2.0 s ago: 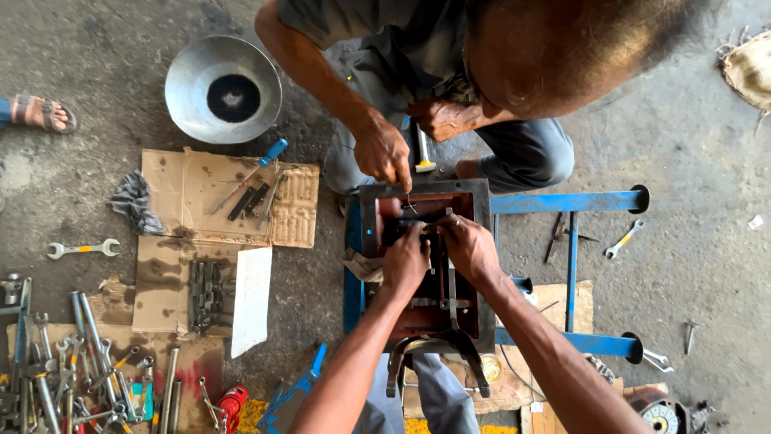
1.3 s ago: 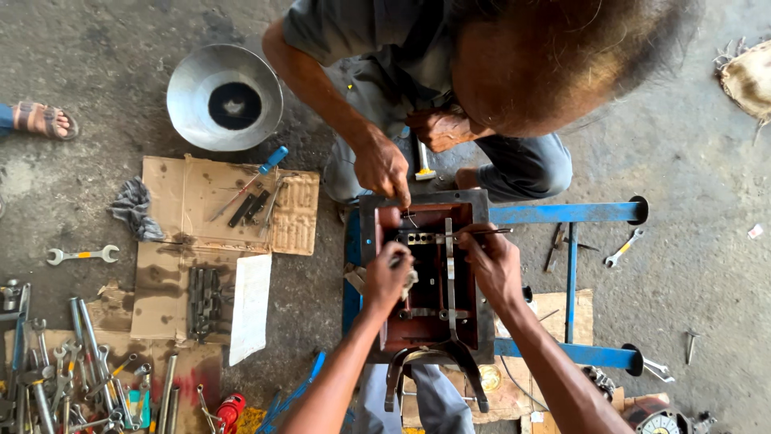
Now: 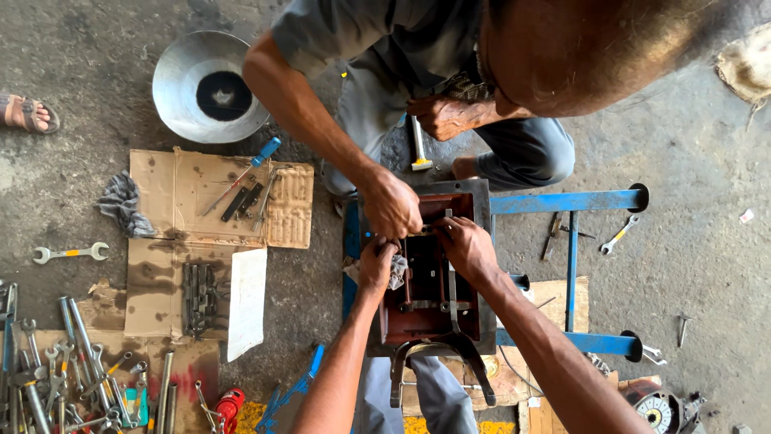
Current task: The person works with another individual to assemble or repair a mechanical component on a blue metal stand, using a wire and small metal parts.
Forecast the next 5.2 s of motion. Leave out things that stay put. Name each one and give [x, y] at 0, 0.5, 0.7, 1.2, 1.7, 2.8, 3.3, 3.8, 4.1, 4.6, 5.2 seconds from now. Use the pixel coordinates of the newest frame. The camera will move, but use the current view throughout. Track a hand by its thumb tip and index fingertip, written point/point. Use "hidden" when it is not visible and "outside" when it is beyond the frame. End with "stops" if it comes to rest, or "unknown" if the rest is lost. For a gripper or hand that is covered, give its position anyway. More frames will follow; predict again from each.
grey cloth rag: [394, 271] [394, 274] [393, 275] [394, 278] [393, 278] [393, 278] [393, 279] [395, 281] [395, 284] [357, 283] [360, 285]
left hand: [393, 244]/[395, 249] [390, 247]/[396, 253] [390, 247]/[396, 254] [390, 251]/[395, 257] [390, 251]/[395, 258] [390, 250]/[395, 255] [389, 250]/[394, 256] [389, 254]/[394, 258] [390, 256]/[396, 259] [410, 257]/[414, 265] [421, 260]/[413, 244]

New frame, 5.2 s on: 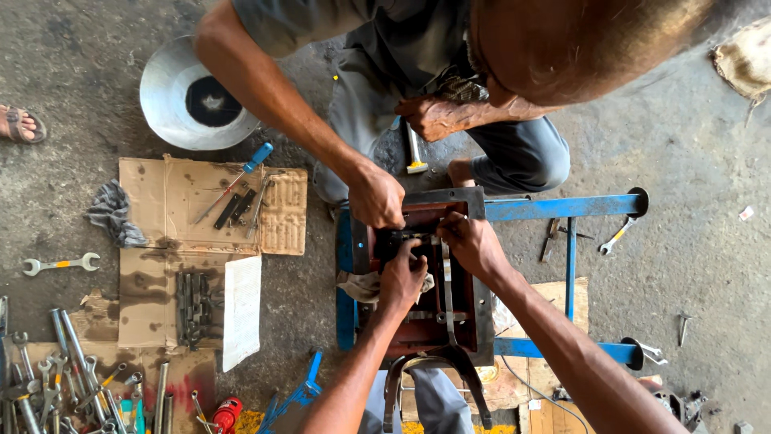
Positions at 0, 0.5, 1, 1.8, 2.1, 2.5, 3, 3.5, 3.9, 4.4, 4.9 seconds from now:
grey cloth rag: [364, 286] [365, 287] [395, 293] [386, 299] [378, 309] [357, 285] [389, 291] [380, 277] [373, 266] [363, 252] hidden
thin metal rod tool: [443, 233] [440, 238] [457, 235] [484, 254] [473, 260] [438, 254] [449, 248] [465, 251] [443, 256] [453, 254] [450, 251]
left hand: [425, 260]/[417, 244] [425, 260]/[415, 239] [393, 262]/[397, 259] [391, 271]/[398, 273] [379, 283]/[385, 281] [406, 279]/[407, 278] [390, 275]/[397, 266] [379, 260]/[380, 248] [377, 247]/[381, 242] [362, 224]/[362, 215] [383, 248]/[383, 244]
right hand: [441, 230]/[443, 228] [440, 239]/[439, 239] [443, 240]/[443, 241] [491, 249]/[487, 251] [473, 261]/[467, 256] [429, 252]/[426, 243] [449, 252]/[444, 242] [470, 250]/[466, 247] [450, 259]/[445, 252] [456, 258]/[452, 250] [458, 258]/[454, 249]

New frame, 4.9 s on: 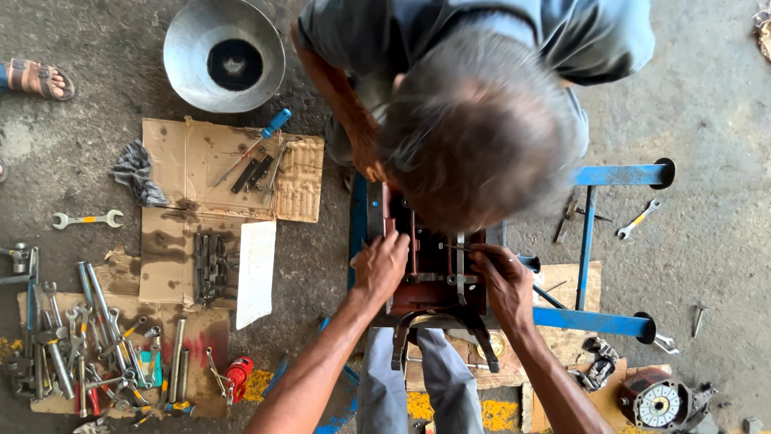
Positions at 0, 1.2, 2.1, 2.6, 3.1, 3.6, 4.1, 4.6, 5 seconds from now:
thin metal rod tool: [470, 248] [456, 248] [453, 246] [453, 247] [454, 244] [455, 248] stops
left hand: [402, 246]/[401, 241] [399, 247]/[398, 239] [401, 244]/[400, 236] [401, 243]/[399, 236] [399, 243]/[400, 237] [399, 245]/[400, 237] [399, 244]/[399, 237] [399, 245]/[399, 238] [385, 254]/[389, 243]
right hand: [478, 255]/[474, 246] [451, 250]/[447, 237] [448, 244]/[444, 233] [449, 248]/[445, 238] [448, 245]/[445, 235] [447, 247]/[445, 237] [448, 247]/[444, 238] [447, 250]/[443, 241] [445, 254]/[441, 243]

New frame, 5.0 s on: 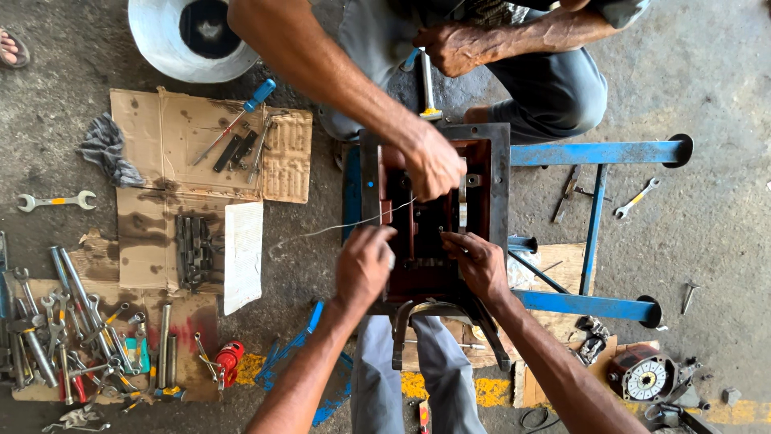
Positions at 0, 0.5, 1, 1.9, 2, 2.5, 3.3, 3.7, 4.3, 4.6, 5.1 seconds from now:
grey cloth rag: hidden [367, 265] [369, 266] [364, 265] [360, 261] [360, 249] [354, 221] [357, 218] [357, 218] [355, 219] [351, 216]
thin metal rod tool: [455, 242] [450, 246] [449, 249] [452, 250] [453, 249] [456, 249] [458, 257] [460, 259] [454, 259] [455, 260] [446, 253]
left hand: [386, 244]/[390, 232] [426, 262]/[423, 229] [429, 265]/[422, 227] [420, 266]/[424, 235] [412, 259]/[421, 238] [411, 235]/[418, 225] [438, 213]/[437, 192] [429, 226]/[440, 200] [415, 233]/[429, 220] [404, 234]/[404, 233] [402, 237]/[405, 236]
right hand: [448, 244]/[444, 232] [444, 247]/[440, 235] [443, 251]/[438, 239] [445, 251]/[441, 241] [446, 251]/[441, 241] [450, 252]/[445, 243] [450, 257]/[449, 254] [451, 259]/[447, 252] [451, 260]/[443, 248] [446, 259]/[440, 249] [444, 257]/[437, 248]

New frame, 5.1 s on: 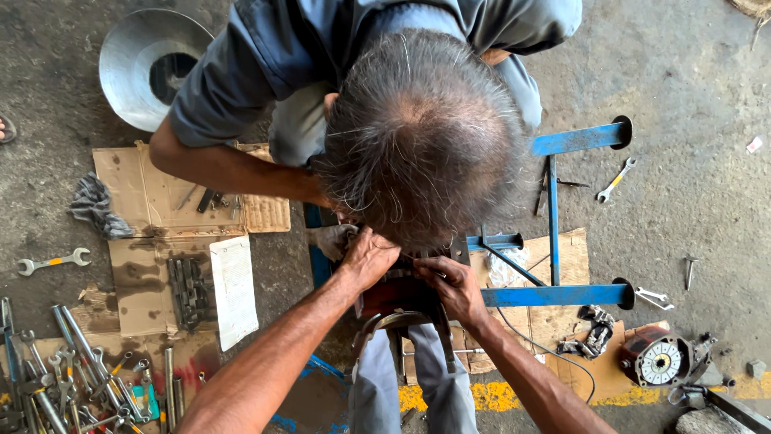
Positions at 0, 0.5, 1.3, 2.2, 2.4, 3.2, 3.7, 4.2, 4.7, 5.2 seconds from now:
grey cloth rag: [334, 241] [332, 236] [328, 227] [320, 217] [313, 231] [373, 276] [379, 275] [321, 274] [318, 275] [330, 280]
thin metal rod tool: [426, 268] [426, 251] [418, 235] [421, 235] [417, 237] [446, 251] [462, 276] [479, 259] [457, 241] [449, 244]
left hand: [387, 255]/[390, 254] [380, 244]/[380, 240] [324, 200]/[317, 203] [313, 189]/[310, 183] [299, 204]/[297, 196] [365, 244]/[362, 242] [371, 241]/[368, 240] [372, 241]/[368, 238] [370, 244]/[368, 240] [377, 247]/[375, 241]
right hand: [424, 271]/[417, 264] [436, 257]/[427, 250] [457, 241]/[449, 232] [459, 239]/[449, 231] [457, 242]/[446, 233] [464, 264]/[457, 252] [462, 275]/[454, 265] [518, 252]/[502, 258] [495, 234]/[481, 242] [488, 236]/[475, 241]

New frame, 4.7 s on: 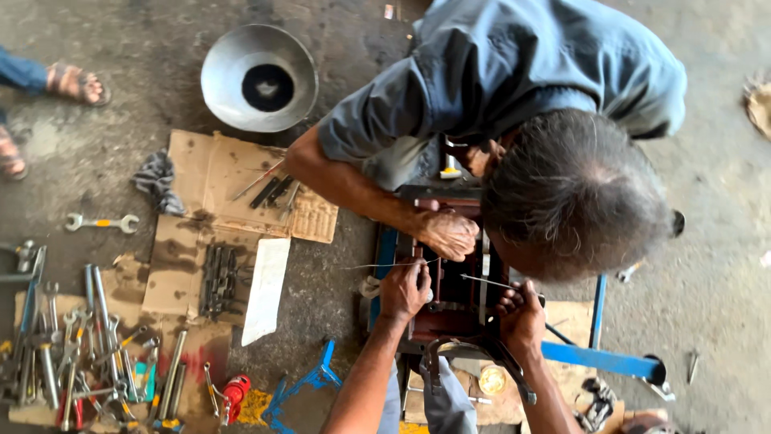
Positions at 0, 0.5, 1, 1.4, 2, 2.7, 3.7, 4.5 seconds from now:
grey cloth rag: [371, 287] [382, 294] [385, 289] [433, 293] [379, 291] hidden hidden [384, 289]

